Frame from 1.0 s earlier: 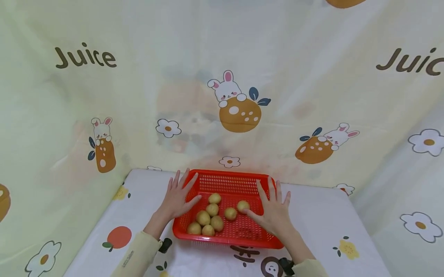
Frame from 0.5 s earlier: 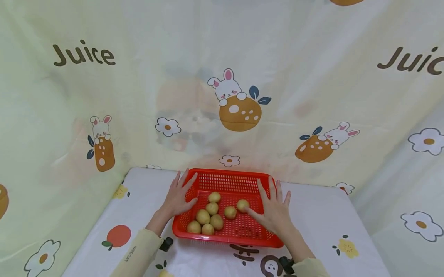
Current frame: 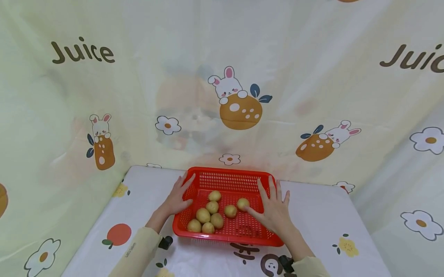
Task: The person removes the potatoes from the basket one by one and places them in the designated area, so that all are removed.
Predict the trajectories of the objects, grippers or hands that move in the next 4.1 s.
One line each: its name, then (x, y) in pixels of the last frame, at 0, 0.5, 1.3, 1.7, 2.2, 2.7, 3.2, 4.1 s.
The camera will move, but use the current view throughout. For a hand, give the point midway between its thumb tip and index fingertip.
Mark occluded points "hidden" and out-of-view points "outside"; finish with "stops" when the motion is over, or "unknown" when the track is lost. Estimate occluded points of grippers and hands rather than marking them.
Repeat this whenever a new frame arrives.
right hand: (258, 192) (260, 190) (257, 181) (254, 189) (250, 193) (250, 194) (249, 196) (248, 190)

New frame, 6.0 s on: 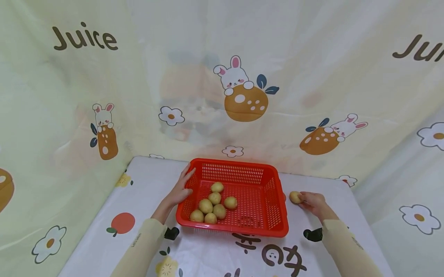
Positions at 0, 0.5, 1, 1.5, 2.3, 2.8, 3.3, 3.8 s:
right hand: (305, 192) (308, 188) (290, 169) (260, 174) (238, 189) (237, 190) stops

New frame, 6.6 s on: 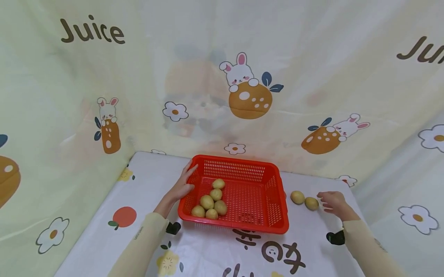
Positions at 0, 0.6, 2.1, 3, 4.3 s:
right hand: (323, 192) (308, 178) (239, 176) (227, 176) (227, 179)

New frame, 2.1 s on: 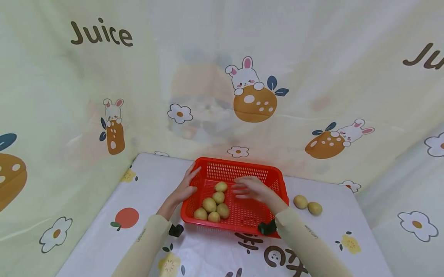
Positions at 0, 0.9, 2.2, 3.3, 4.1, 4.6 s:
small yellow potato: (221, 186) (221, 186) (219, 186) (229, 178) (279, 171) (311, 195)
right hand: (242, 179) (230, 179) (229, 182) (241, 174) (291, 167) (321, 192)

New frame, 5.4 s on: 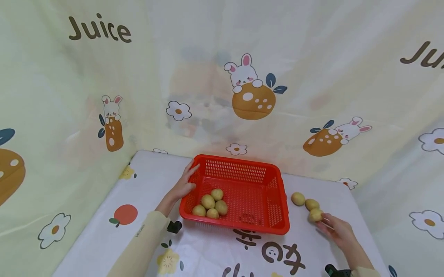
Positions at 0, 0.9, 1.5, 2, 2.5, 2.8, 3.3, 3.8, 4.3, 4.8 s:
small yellow potato: (316, 215) (314, 220) (319, 225) stops
right hand: (327, 212) (323, 216) (330, 206) (310, 185) (291, 173) (278, 172) (251, 171) (233, 178) (226, 182) (225, 186)

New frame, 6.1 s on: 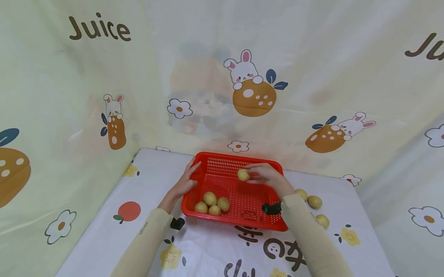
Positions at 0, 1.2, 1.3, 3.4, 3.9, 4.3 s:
small yellow potato: (243, 175) (315, 182) (323, 188) (337, 224) stops
right hand: (252, 167) (324, 176) (332, 182) (352, 202) (323, 180) (303, 173)

